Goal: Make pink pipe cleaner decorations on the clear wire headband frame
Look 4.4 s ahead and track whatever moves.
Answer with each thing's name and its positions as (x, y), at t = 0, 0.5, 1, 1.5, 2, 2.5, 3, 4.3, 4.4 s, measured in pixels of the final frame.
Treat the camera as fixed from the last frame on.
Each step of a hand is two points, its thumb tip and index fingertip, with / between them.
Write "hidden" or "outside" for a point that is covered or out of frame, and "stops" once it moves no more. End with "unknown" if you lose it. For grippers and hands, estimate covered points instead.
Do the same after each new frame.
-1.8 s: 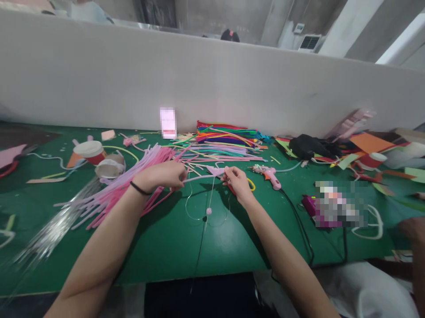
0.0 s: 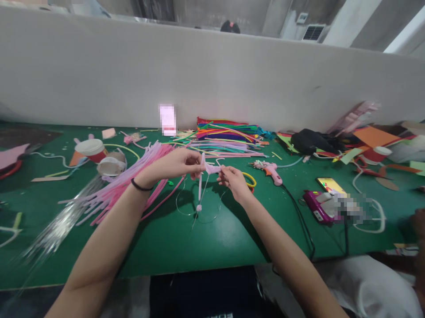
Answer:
wire headband frame with pink pipe cleaner decoration: (212, 169) (219, 165) (225, 158) (221, 159) (219, 161) (192, 186) (202, 201) (203, 175) (200, 178)
left hand: (207, 170)/(199, 175) (198, 149)/(193, 136) (188, 190)/(193, 191) unknown
right hand: (221, 165)/(222, 173) (227, 163)/(227, 169) (232, 160)/(232, 164) (227, 162)/(229, 166) (226, 163)/(227, 167) (202, 184)/(206, 189) (194, 196)/(193, 193) (206, 181)/(207, 173) (204, 183)/(205, 176)

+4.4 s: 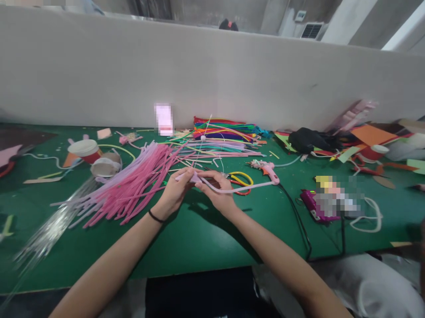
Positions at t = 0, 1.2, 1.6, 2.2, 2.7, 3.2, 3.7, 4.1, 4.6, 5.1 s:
wire headband frame with pink pipe cleaner decoration: (195, 178) (187, 175) (192, 181) (199, 173) (195, 173) (184, 141) (183, 135) (186, 127) (179, 119) (191, 123)
left hand: (195, 170)/(199, 173) (197, 174)/(195, 172) (200, 180)/(200, 176) (190, 175)/(193, 168) (194, 173)/(196, 175) (189, 145)/(183, 151) (188, 140)/(183, 148) (191, 136)/(189, 139) (179, 127)/(182, 124) (187, 136)/(192, 127)
right hand: (198, 184)/(200, 177) (202, 178)/(203, 180) (203, 177)/(203, 179) (212, 169)/(211, 169) (203, 168)/(202, 167) (239, 133)/(240, 120) (298, 140)/(264, 120) (212, 134)/(203, 122) (194, 123)/(183, 114) (201, 124)/(197, 113)

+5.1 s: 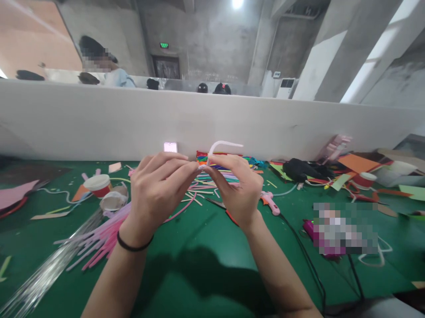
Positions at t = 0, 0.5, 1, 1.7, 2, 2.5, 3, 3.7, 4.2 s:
wire headband frame with pink pipe cleaner decoration: (203, 167) (201, 165) (197, 160) (200, 160) (203, 159) (208, 148) (186, 160) (176, 190) (175, 192)
left hand: (198, 176)/(203, 169) (200, 174)/(202, 168) (181, 159)/(180, 155) (179, 157)/(183, 160) (185, 158)/(185, 163) (168, 143)/(195, 159) (188, 154)/(195, 148) (175, 187)/(182, 183) (171, 189)/(179, 184)
right hand: (209, 168)/(207, 161) (211, 169)/(202, 168) (214, 161)/(212, 162) (212, 163)/(208, 161) (213, 161)/(211, 162) (221, 160)/(215, 150) (205, 167)/(205, 162) (237, 224)/(230, 207) (241, 215)/(234, 203)

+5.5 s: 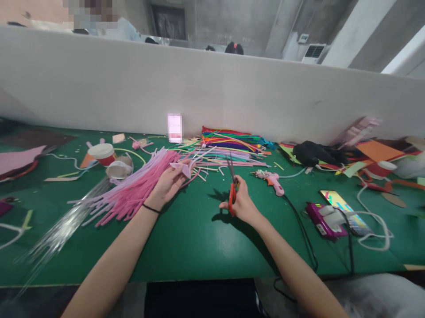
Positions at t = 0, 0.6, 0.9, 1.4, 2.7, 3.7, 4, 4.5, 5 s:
wire headband frame with pink pipe cleaner decoration: (184, 169) (190, 173) (193, 174) (193, 174) (197, 168) stops
left hand: (183, 166)/(189, 162) (192, 169)/(198, 164) (193, 171)/(200, 166) (191, 170)/(201, 165) (205, 184)/(204, 161) (203, 184)/(203, 163) (203, 182)/(203, 163) stops

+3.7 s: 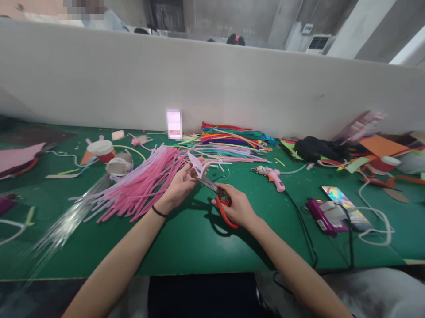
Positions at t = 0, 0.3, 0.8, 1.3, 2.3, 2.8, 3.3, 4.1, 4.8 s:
wire headband frame with pink pipe cleaner decoration: (196, 164) (196, 163) (197, 162) (198, 162) (191, 161) (169, 157) (150, 146) (214, 175) (213, 178)
scissors with red and yellow handles: (221, 195) (220, 195) (221, 195) (221, 196) (230, 186) (242, 176) (227, 187) (234, 190) (234, 190)
left hand: (203, 180)/(202, 159) (203, 178)/(203, 158) (205, 177)/(202, 161) (204, 177)/(201, 160) (198, 172)/(195, 157) (175, 164)/(173, 159) (154, 156)/(158, 149) (212, 183)/(220, 187) (214, 191)/(215, 195)
right hand: (213, 202)/(214, 186) (214, 201)/(214, 187) (211, 199)/(224, 194) (212, 199)/(225, 199) (223, 186)/(228, 191) (236, 178)/(241, 179) (230, 191)/(229, 184) (233, 181)/(228, 175) (237, 178)/(230, 177)

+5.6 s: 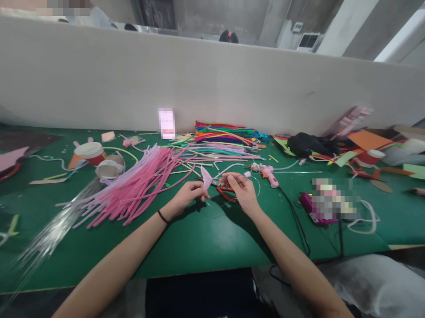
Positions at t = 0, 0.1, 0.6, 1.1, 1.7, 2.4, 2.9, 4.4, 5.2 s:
wire headband frame with pink pipe cleaner decoration: (206, 178) (206, 178) (206, 177) (205, 176) (201, 169) (198, 178) (199, 181) (211, 180) (209, 182)
left hand: (206, 192)/(207, 198) (206, 191)/(207, 197) (206, 191)/(206, 196) (206, 188)/(204, 194) (203, 179)/(202, 186) (205, 180)/(205, 181) (203, 179)/(203, 182) (208, 184)/(210, 185) (210, 183)/(207, 188)
right hand: (229, 177)/(222, 176) (230, 176)/(223, 176) (229, 177)/(221, 177) (228, 177)/(221, 177) (225, 179)/(221, 170) (212, 191)/(207, 188) (217, 184)/(211, 184) (219, 181)/(214, 184) (215, 183)/(213, 186)

